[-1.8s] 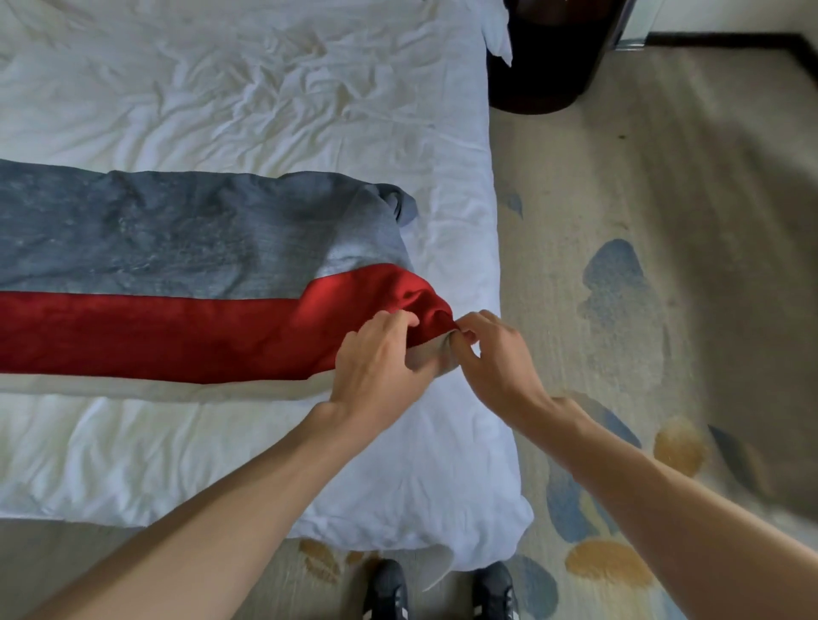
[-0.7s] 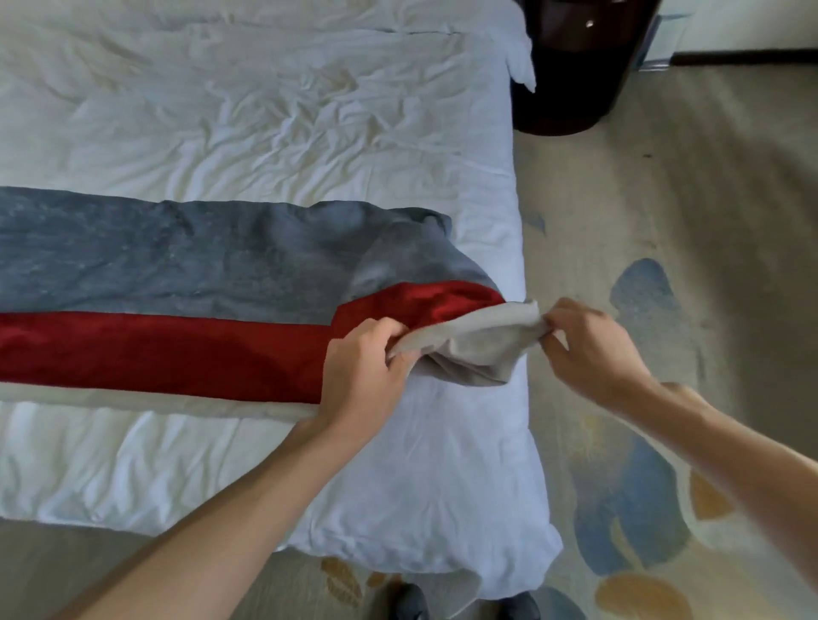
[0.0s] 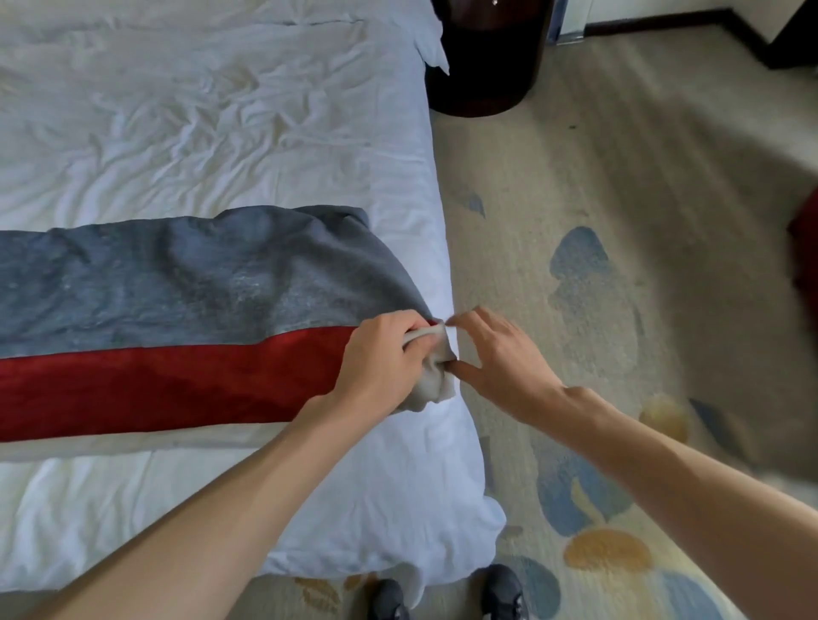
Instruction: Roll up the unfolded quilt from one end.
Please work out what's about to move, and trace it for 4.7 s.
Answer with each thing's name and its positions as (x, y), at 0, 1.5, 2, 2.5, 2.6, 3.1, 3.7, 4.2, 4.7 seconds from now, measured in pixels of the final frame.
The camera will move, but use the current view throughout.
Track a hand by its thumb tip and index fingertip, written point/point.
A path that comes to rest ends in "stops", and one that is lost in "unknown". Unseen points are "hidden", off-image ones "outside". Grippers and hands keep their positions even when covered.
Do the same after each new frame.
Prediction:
grey and red bed runner: (204, 320) (269, 316) (265, 306) (249, 311) (236, 313) (242, 311) (255, 302) (262, 311) (293, 307)
left hand: (434, 329)/(433, 337) (421, 308)/(400, 306) (410, 251)/(389, 279) (353, 267)/(346, 276) (352, 265)/(344, 273) (398, 297)/(384, 273) (421, 221)/(402, 247) (393, 241)/(389, 245) (441, 309)/(417, 269)
right hand: (444, 358)/(445, 323) (445, 315)/(442, 303) (450, 276)/(447, 282) (413, 267)/(409, 250) (394, 280)/(404, 267) (457, 214)/(460, 231) (415, 251)/(404, 249) (444, 301)/(450, 307) (501, 253)/(513, 282)

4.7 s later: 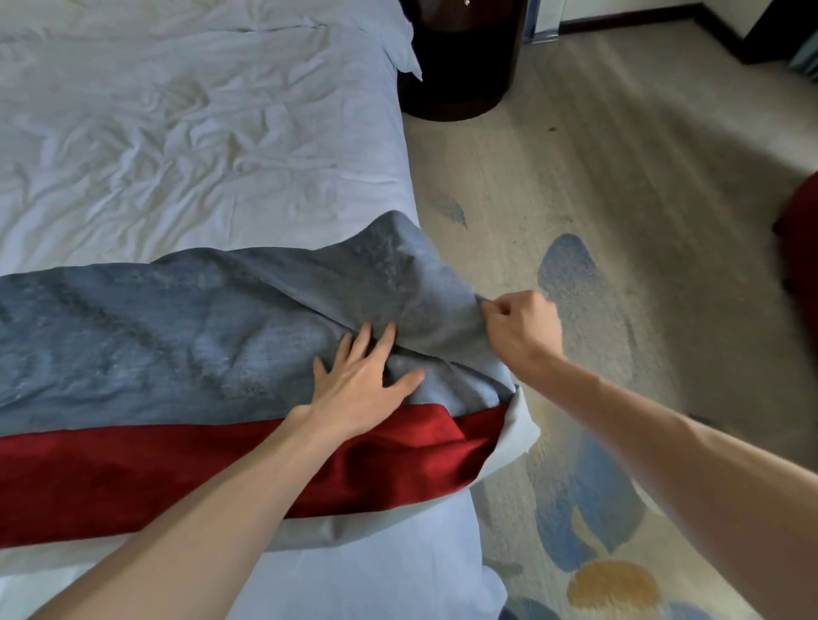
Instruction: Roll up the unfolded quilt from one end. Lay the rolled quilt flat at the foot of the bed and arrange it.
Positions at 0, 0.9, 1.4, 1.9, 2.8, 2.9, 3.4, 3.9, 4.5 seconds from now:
grey and red bed runner: (243, 381) (257, 385) (272, 387) (383, 396) (398, 410) (395, 409) (380, 399) (307, 397) (293, 386)
left hand: (421, 369)/(391, 319) (421, 299)/(421, 328) (413, 298)/(412, 326) (562, 350)/(537, 330) (685, 502)/(696, 502) (662, 498)/(671, 493) (521, 421)/(519, 397) (479, 420)/(482, 392) (461, 387)/(452, 359)
right hand: (487, 300)/(502, 336) (484, 352)/(484, 365) (541, 377)/(543, 389) (647, 400)/(639, 409) (633, 439)/(641, 450) (647, 430)/(644, 433) (700, 485)/(695, 491) (585, 456)/(585, 437) (545, 382)/(538, 360)

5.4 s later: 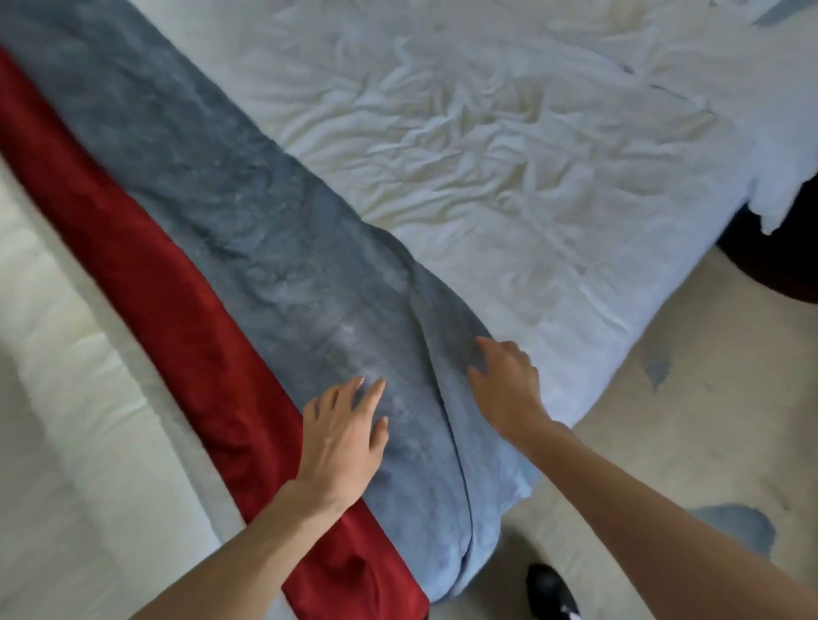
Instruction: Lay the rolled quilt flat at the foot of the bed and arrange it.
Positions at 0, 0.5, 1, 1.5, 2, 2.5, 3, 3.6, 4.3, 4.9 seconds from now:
grey and red bed runner: (275, 300) (320, 331) (353, 370) (384, 384) (380, 383) (379, 384) (376, 388) (380, 394) (381, 404) (372, 397)
left hand: (381, 426)/(377, 388) (375, 463)/(349, 428) (351, 576)/(289, 557) (352, 616)/outside (375, 573)/(332, 619) outside outside outside outside outside
right hand: (477, 364)/(483, 334) (505, 374)/(493, 355) (534, 400)/(533, 394) (584, 348)/(580, 342) (567, 370)/(585, 367) (556, 371)/(571, 364) (549, 384)/(566, 370) (550, 368)/(557, 357) (562, 388)/(574, 371) (541, 365)/(553, 368)

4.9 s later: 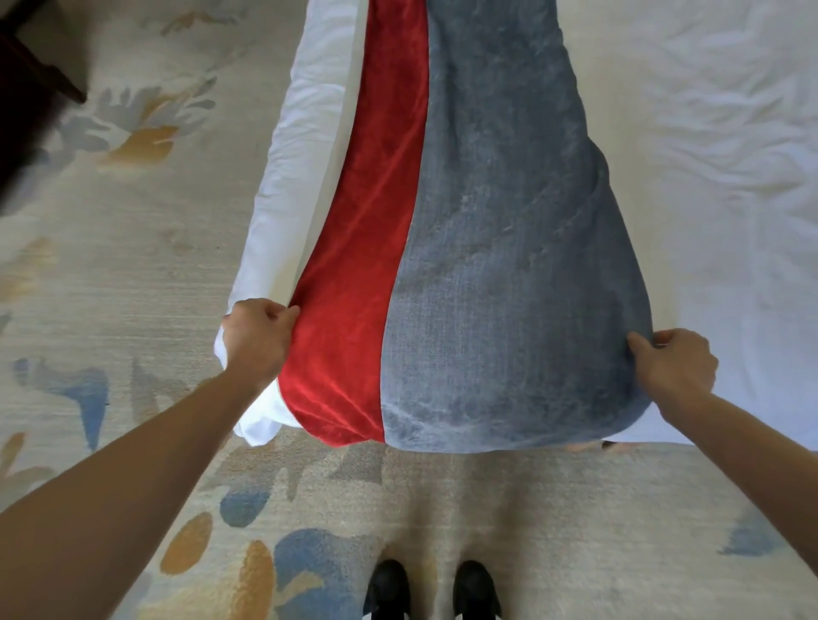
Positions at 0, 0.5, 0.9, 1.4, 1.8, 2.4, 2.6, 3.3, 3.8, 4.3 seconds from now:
grey and red bed runner: (470, 236) (461, 212) (460, 185) (467, 171) (461, 165) (463, 158) (463, 159) (463, 154) (464, 149) (458, 143)
left hand: (295, 302)/(289, 311) (300, 261)/(285, 262) (323, 221)/(303, 219) (342, 167)/(337, 164) (334, 164)/(327, 169) (348, 162)/(329, 169) (334, 159)/(330, 168) (327, 140)/(315, 159) (362, 132)/(341, 106) (391, 152)/(388, 131)
right hand: (632, 332)/(640, 350) (604, 302)/(640, 297) (607, 244)/(626, 241) (598, 169)/(597, 188) (576, 158)/(593, 157) (598, 159)/(597, 178) (600, 162)/(608, 155) (603, 155)/(601, 176) (566, 151)/(589, 135) (499, 161)/(527, 150)

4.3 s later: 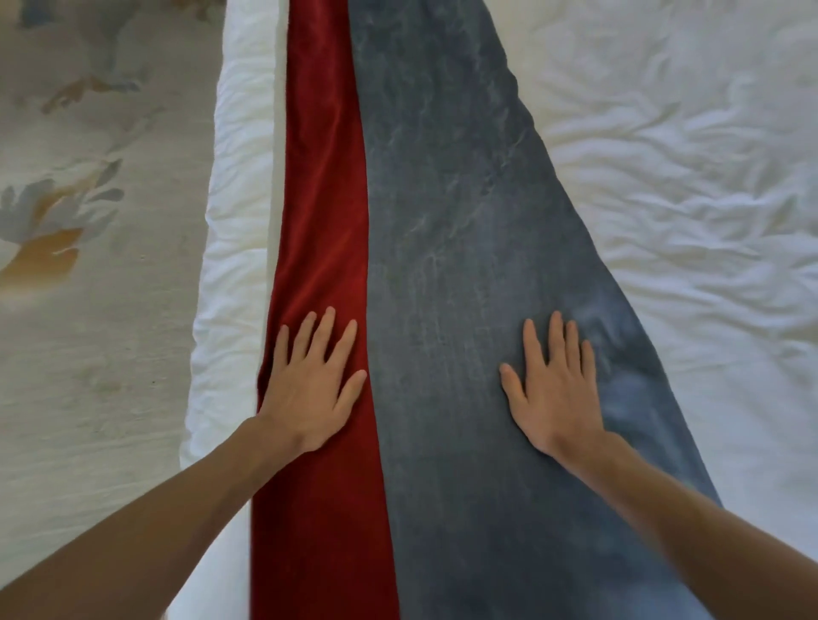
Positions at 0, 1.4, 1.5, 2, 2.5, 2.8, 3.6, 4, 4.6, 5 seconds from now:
grey and red bed runner: (441, 307) (410, 282) (410, 282) (405, 235) (396, 241) (391, 235) (395, 223) (389, 186) (367, 90) (362, 99)
left hand: (363, 368)/(352, 321) (287, 281)/(306, 275) (286, 264)/(303, 262) (268, 262)/(270, 254) (253, 239)/(264, 234) (253, 200)/(259, 209) (281, 178)/(331, 176) (279, 115)/(307, 115) (267, 74)/(270, 68) (250, 88)/(249, 86)
right hand: (509, 361)/(533, 320) (259, 382)/(283, 374) (258, 343)/(279, 344) (255, 329)/(256, 306) (237, 338)/(243, 309) (248, 324)/(254, 306) (270, 270)/(284, 266) (255, 187)/(263, 179) (268, 145)/(263, 121) (249, 171)/(255, 153)

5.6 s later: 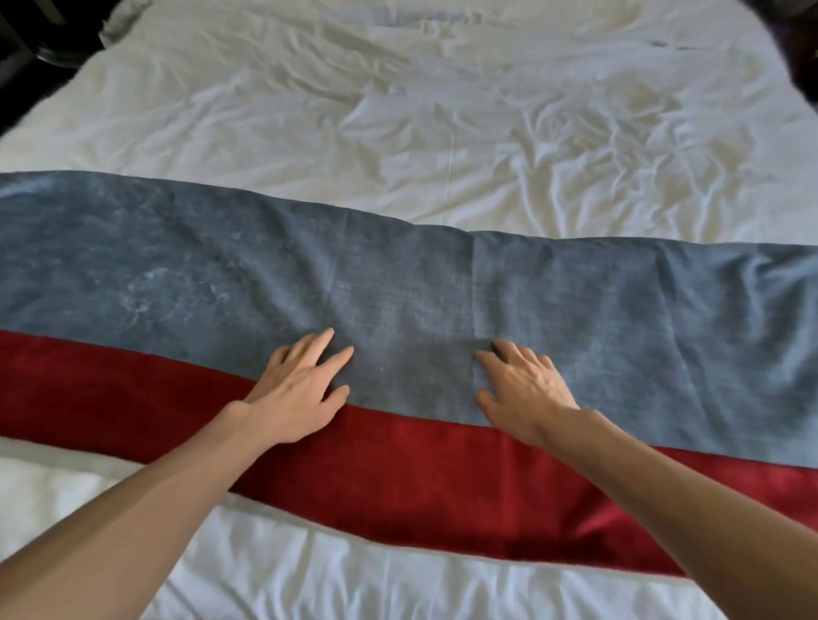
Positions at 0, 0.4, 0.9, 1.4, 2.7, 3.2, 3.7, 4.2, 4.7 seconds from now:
grey and red bed runner: (409, 371) (340, 356) (318, 361) (284, 349) (151, 352) (59, 337) (41, 346) (34, 349) outside
left hand: (347, 383)/(349, 340) (287, 349)/(295, 307) (258, 378)/(274, 334) (195, 454)/(206, 429) (48, 480)/(63, 454) outside outside outside outside
right hand: (478, 386)/(477, 353) (414, 355)/(425, 325) (358, 402)/(368, 366) (241, 496)/(262, 466) (110, 500)/(122, 479) (64, 506)/(50, 482) (39, 517)/outside outside outside

